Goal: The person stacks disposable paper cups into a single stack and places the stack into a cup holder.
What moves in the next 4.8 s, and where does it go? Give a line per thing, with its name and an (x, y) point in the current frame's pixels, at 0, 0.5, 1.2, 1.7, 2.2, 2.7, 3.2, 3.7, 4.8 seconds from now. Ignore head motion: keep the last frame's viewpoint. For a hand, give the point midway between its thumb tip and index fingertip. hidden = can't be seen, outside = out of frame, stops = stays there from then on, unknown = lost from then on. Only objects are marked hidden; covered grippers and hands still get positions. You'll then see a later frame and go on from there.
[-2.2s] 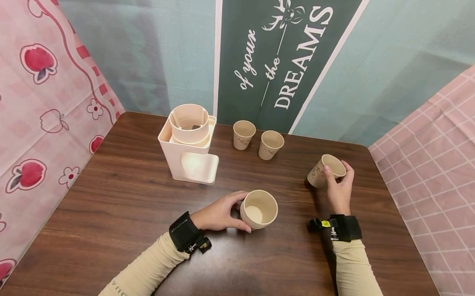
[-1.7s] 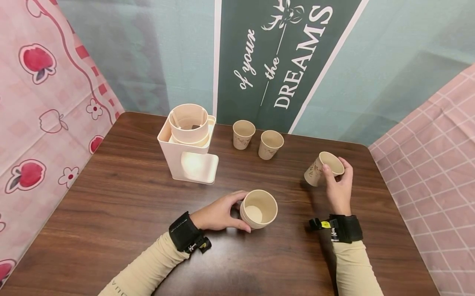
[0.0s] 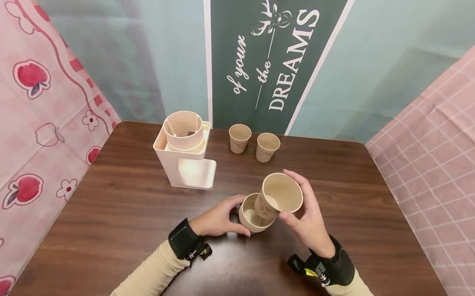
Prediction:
beige paper cup: (278, 196) (274, 203) (263, 205) (260, 207) (260, 209) stops
right hand: (289, 192) (282, 199) (269, 203) (266, 206) (266, 209) (265, 211) stops

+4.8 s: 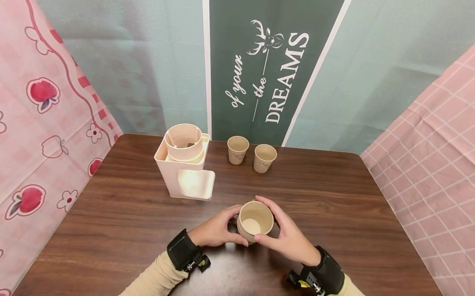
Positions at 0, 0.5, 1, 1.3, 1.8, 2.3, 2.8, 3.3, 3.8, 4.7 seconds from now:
beige paper cup: (264, 158) (264, 158) (264, 158) (264, 158) (264, 158) (264, 158) (263, 158) (263, 158) (267, 155) (272, 152)
right hand: (261, 219) (273, 188) (277, 154) (275, 146) (272, 148) (271, 152) (269, 153) (270, 152) (273, 148) (278, 143)

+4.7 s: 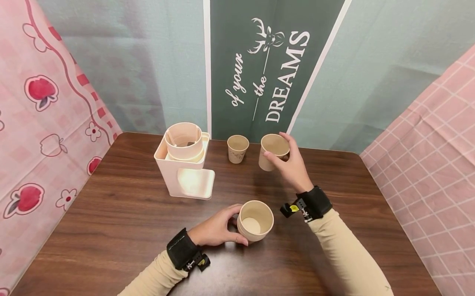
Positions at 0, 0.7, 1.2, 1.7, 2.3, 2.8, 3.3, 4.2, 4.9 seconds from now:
beige paper cup: (273, 151) (276, 167) (272, 187) (267, 203) (263, 210) (259, 213) (258, 217) stops
right hand: (279, 143) (281, 159) (276, 182) (270, 201) (265, 209) (262, 214) (260, 217) (260, 217) (270, 197)

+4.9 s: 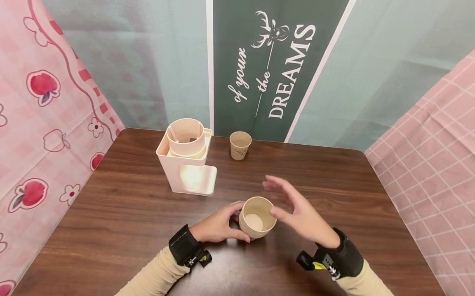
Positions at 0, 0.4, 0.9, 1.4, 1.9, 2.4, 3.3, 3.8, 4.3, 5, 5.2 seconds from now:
beige paper cup: (240, 146) (240, 146) (240, 146) (240, 146) (240, 145) (238, 145) (241, 148) (245, 147) (256, 142) (264, 158) (266, 168)
right hand: (272, 195) (273, 162) (261, 140) (255, 133) (249, 138) (246, 139) (248, 140) (252, 139) (263, 134) (272, 151) (274, 162)

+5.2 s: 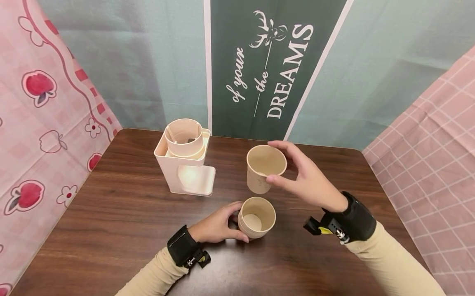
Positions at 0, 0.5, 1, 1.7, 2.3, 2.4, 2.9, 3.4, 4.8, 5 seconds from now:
beige paper cup: (265, 169) (268, 192) (264, 206) (261, 211) (258, 214) stops
right hand: (273, 162) (276, 189) (272, 205) (268, 212) (265, 215) (265, 216) (265, 215) (265, 215) (263, 226) (262, 225)

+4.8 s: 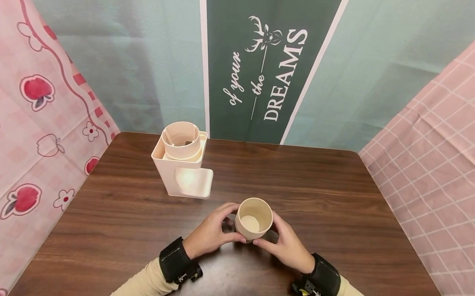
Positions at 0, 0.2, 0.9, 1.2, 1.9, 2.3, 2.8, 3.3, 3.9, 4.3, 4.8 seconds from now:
stack of beige paper cups: (253, 220) (252, 219) (244, 207) (234, 193) (220, 157) (203, 120) (178, 92) (176, 109) (176, 113) (178, 119) (178, 124)
beige paper cup: (255, 215) (254, 215) (247, 196) (235, 180) (220, 135) (202, 92) (175, 60) (174, 88) (174, 94) (177, 104) (176, 112)
left hand: (252, 226) (251, 226) (243, 211) (234, 199) (219, 160) (199, 123) (175, 90) (172, 111) (173, 117) (177, 127) (174, 126)
right hand: (260, 227) (259, 226) (252, 210) (242, 198) (228, 159) (213, 123) (190, 93) (186, 112) (186, 117) (190, 126) (189, 121)

